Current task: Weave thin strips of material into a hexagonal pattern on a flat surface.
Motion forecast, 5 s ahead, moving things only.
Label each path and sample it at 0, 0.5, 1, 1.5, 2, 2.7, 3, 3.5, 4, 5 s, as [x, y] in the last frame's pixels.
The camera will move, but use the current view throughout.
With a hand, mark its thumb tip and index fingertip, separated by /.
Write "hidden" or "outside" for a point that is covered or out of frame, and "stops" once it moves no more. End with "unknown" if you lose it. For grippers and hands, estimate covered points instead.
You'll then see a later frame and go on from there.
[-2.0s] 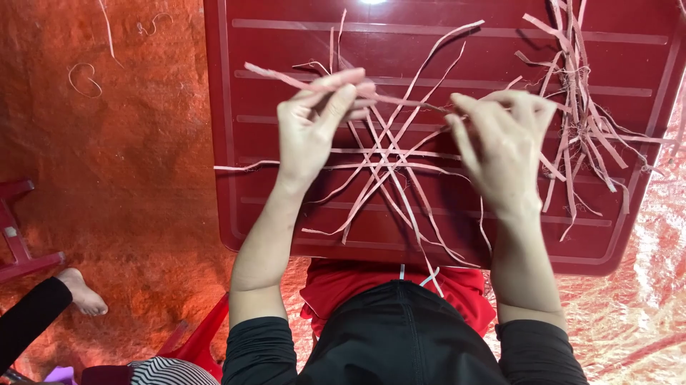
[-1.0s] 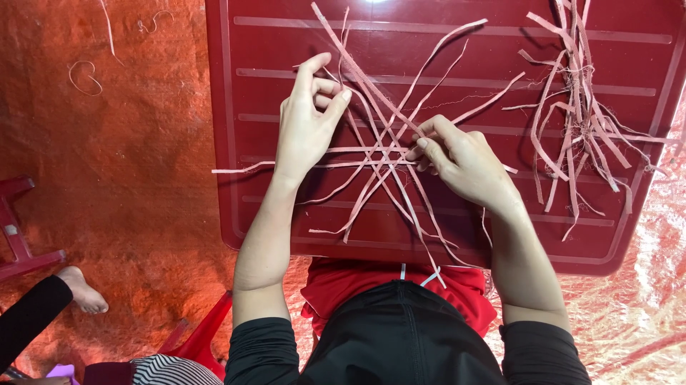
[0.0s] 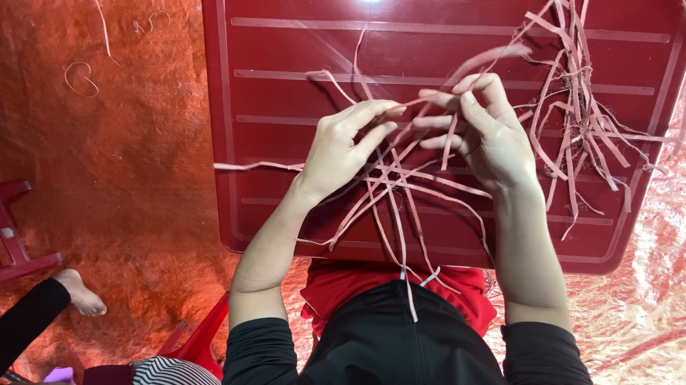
woven lattice of pink strips: [392, 176] [393, 174] [390, 156] [392, 155] [392, 154] [391, 156] [390, 161] [392, 160] [391, 158] [383, 153]
single pink strip: [463, 77] [467, 91] [483, 90] [467, 86] [380, 120] [379, 125] [380, 127] [388, 128] [386, 127] [384, 122]
left hand: [393, 126]/[398, 105] [403, 148]/[406, 91] [382, 123]/[387, 117] [391, 128]/[398, 128] [396, 128]/[405, 132] [403, 133]/[406, 129] [389, 108]/[372, 69] [380, 199]/[375, 114] [377, 196]/[374, 123] [378, 192]/[369, 107]
right hand: [463, 93]/[459, 94] [460, 108]/[455, 107] [467, 104]/[470, 102] [455, 102]/[446, 92] [431, 122]/[416, 116] [437, 121]/[426, 119] [431, 134]/[420, 120] [433, 136]/[426, 106] [452, 127]/[438, 122] [391, 162]/[396, 119]

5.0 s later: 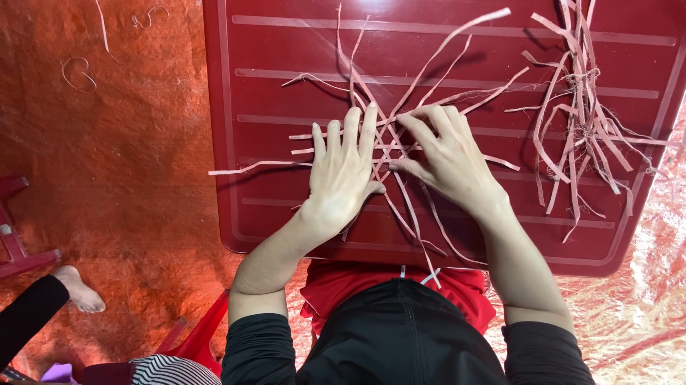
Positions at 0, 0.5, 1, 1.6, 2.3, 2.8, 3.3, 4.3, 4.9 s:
single pink strip: [387, 121] [385, 127] [386, 132] [386, 134] [386, 136] [387, 135] [387, 135] [388, 133] [394, 132]
left hand: [379, 191]/[372, 105] [378, 192]/[374, 126] [377, 191]/[377, 130] [377, 191]/[376, 131] [364, 150]/[374, 137] [368, 146]/[375, 137] [370, 144]/[373, 137] [377, 152]/[378, 137] [391, 133]/[386, 131]
right hand: [393, 162]/[399, 117] [397, 161]/[398, 123] [395, 163]/[398, 129] [396, 162]/[396, 133] [403, 167]/[399, 136] [407, 162]/[399, 135] [405, 159]/[398, 133] [408, 158]/[401, 130] [406, 155]/[404, 131]

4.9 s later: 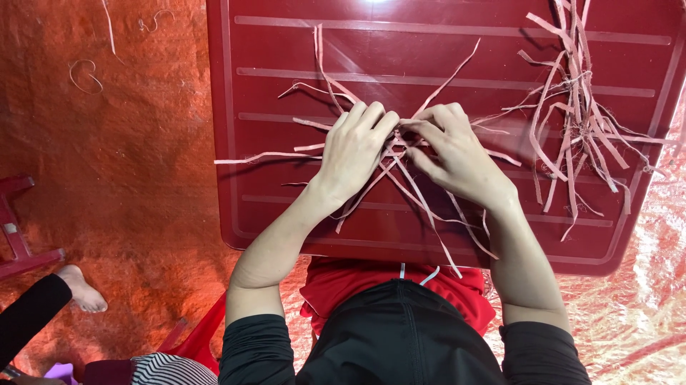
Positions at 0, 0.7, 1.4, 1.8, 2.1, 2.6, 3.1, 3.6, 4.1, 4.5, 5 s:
woven lattice of pink strips: [396, 143] [410, 148] [411, 149] [408, 150] [406, 150] [396, 138] [397, 139] [392, 140] [386, 143] [392, 146] [392, 146]
single pink strip: [394, 132] [407, 137] [409, 137] [406, 138] [403, 139] [392, 134] stops
left hand: [391, 132]/[387, 131] [414, 135]/[417, 133] [406, 128]/[406, 127] [405, 128]/[403, 121] [410, 129]/[401, 127] [385, 110]/[384, 108] [387, 107]/[384, 106] [403, 158]/[381, 93] [389, 175]/[376, 98] [389, 179]/[381, 124] [389, 179]/[377, 133]
right hand: [407, 154]/[405, 131] [418, 123]/[404, 98] [421, 114]/[423, 121] [422, 112]/[424, 122] [409, 129]/[408, 104] [448, 108]/[446, 99] [453, 105]/[454, 104] [435, 121]/[445, 113] [437, 122]/[451, 118] [437, 125]/[450, 120] [437, 128]/[445, 121]

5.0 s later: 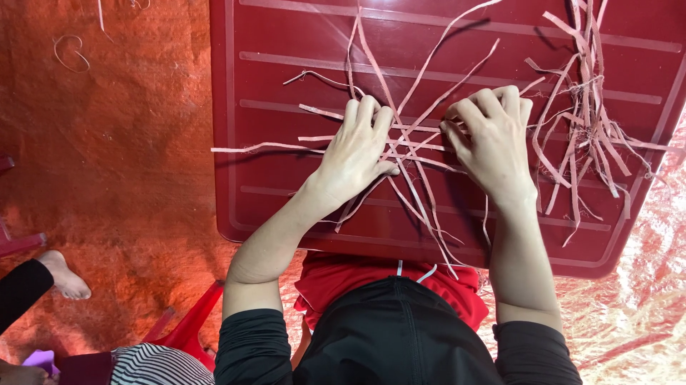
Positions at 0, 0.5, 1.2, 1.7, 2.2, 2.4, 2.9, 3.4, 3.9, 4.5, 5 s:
left hand: [393, 176]/[385, 128] [393, 174]/[384, 129] [380, 163]/[382, 131] [387, 163]/[384, 132] [387, 162]/[383, 132] [387, 161]/[384, 131] [389, 159]/[391, 131] [381, 157]/[386, 120] [376, 164]/[380, 129] [379, 160]/[383, 125] [382, 159]/[385, 132]
right hand: [445, 126]/[455, 119] [412, 145]/[412, 125] [411, 162]/[412, 128] [408, 160]/[410, 130] [410, 161]/[411, 130] [408, 159]/[407, 126] [408, 158]/[404, 132] [408, 157]/[404, 131] [409, 157]/[408, 129] stops

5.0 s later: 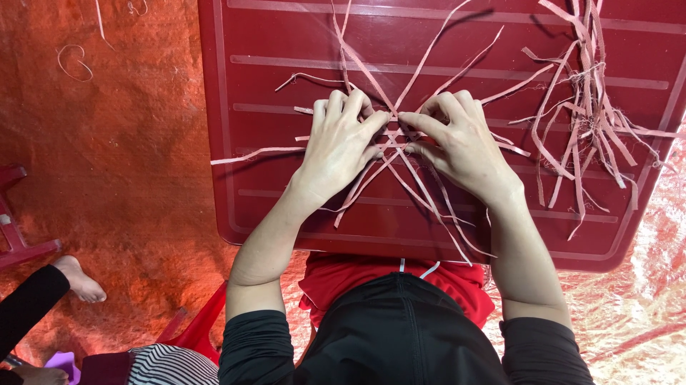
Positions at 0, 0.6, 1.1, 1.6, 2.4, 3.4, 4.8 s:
left hand: [377, 155]/[379, 127] [372, 157]/[384, 123] [369, 149]/[384, 121] [370, 147]/[383, 124] [373, 145]/[385, 123] stops

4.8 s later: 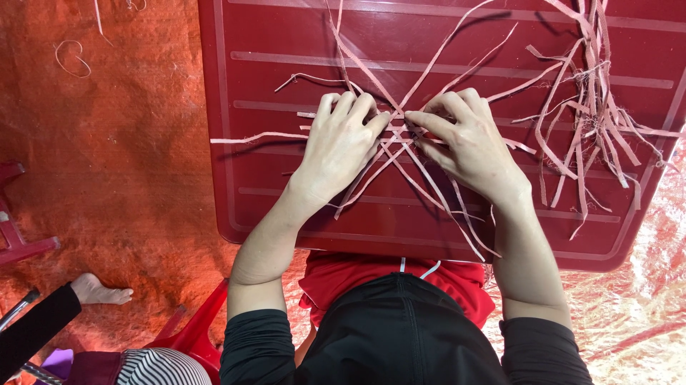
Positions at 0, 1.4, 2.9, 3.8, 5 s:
woven lattice of pink strips: [397, 128] [395, 122] [382, 116] [386, 115] [390, 117]
left hand: [375, 139]/[382, 120] [367, 140]/[383, 84] [379, 147]/[364, 99] [360, 139]/[368, 91] [366, 119]/[368, 110]
right hand: [417, 142]/[409, 117] [471, 129]/[472, 106] [427, 136]/[424, 138] [398, 134]/[401, 106] [402, 136]/[406, 122]

